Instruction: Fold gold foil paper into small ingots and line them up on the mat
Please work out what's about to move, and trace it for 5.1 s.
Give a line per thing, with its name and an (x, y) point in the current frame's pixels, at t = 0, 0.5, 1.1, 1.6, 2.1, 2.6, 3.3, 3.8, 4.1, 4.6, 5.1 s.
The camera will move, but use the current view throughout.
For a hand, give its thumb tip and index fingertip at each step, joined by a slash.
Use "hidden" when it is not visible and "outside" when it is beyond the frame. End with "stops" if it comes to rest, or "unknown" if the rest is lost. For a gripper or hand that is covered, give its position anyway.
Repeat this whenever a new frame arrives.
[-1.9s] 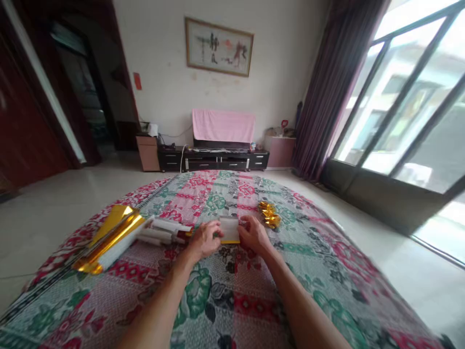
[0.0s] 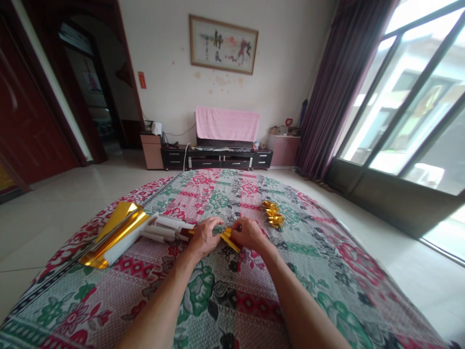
small gold foil sheet with white backing: (230, 238) (232, 215) (229, 220) (229, 221) (228, 224) (227, 220) (228, 222) (228, 225) (229, 226) (228, 228) (228, 230)
left hand: (219, 233)/(225, 225) (220, 218)/(220, 215) (221, 219)/(222, 220) (222, 221)/(223, 221) (218, 221)/(222, 217) (216, 213)/(217, 210) (222, 218)/(224, 217) (222, 217)/(224, 215) (227, 222)/(226, 218) (224, 220)/(225, 222) (225, 221)/(226, 223)
right hand: (235, 232)/(233, 233) (238, 213)/(236, 208) (230, 222)/(229, 212) (232, 220)/(227, 216) (236, 224)/(232, 219) (234, 221)/(232, 219) stops

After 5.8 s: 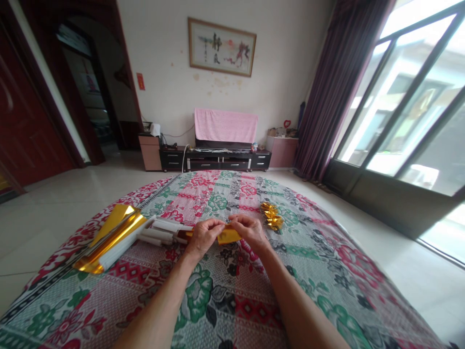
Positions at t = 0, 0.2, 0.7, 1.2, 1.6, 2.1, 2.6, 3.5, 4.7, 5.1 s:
left hand: (223, 225)/(226, 226) (223, 224)/(225, 224) (222, 223)/(224, 219) (223, 225)/(226, 221) (224, 226)/(226, 224) (224, 226)/(225, 227) (224, 228)/(229, 228) (220, 230)/(226, 229) (225, 241)/(224, 234) (223, 243)/(224, 235)
right hand: (232, 222)/(231, 225) (232, 222)/(229, 222) (232, 221)/(232, 220) (230, 224)/(230, 222) (229, 224)/(228, 223) (229, 226)/(228, 229) (231, 227)/(231, 232) (235, 226)/(229, 229) (234, 240)/(229, 230) (238, 235)/(228, 230)

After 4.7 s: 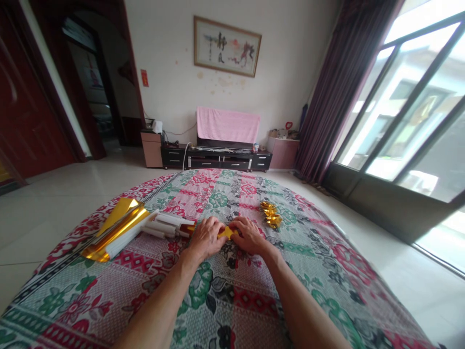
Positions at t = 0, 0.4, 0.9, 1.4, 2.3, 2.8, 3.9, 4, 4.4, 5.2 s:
left hand: (225, 237)/(225, 230) (224, 238)/(225, 231) (224, 237)/(225, 231) (220, 236)/(224, 231) (222, 231)/(225, 235) (223, 229)/(224, 233) (222, 227)/(226, 229) stops
right hand: (234, 236)/(229, 227) (238, 231)/(228, 227) (239, 241)/(230, 238) (237, 238)/(230, 239) (233, 237)/(229, 234) (234, 230)/(229, 233) (236, 224)/(234, 227) stops

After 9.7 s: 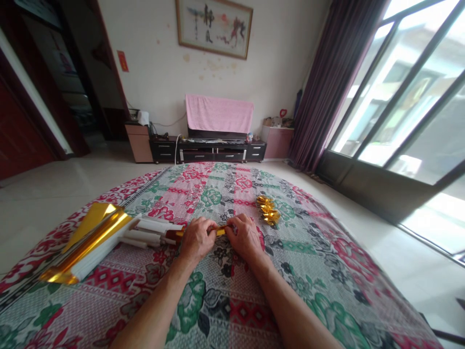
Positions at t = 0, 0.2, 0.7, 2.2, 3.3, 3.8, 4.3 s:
right hand: (228, 227)/(227, 225) (229, 225)/(227, 225) (231, 234)/(229, 233) (235, 231)/(230, 230) (230, 230)/(228, 234) (232, 227)/(231, 233) (233, 226)/(233, 233)

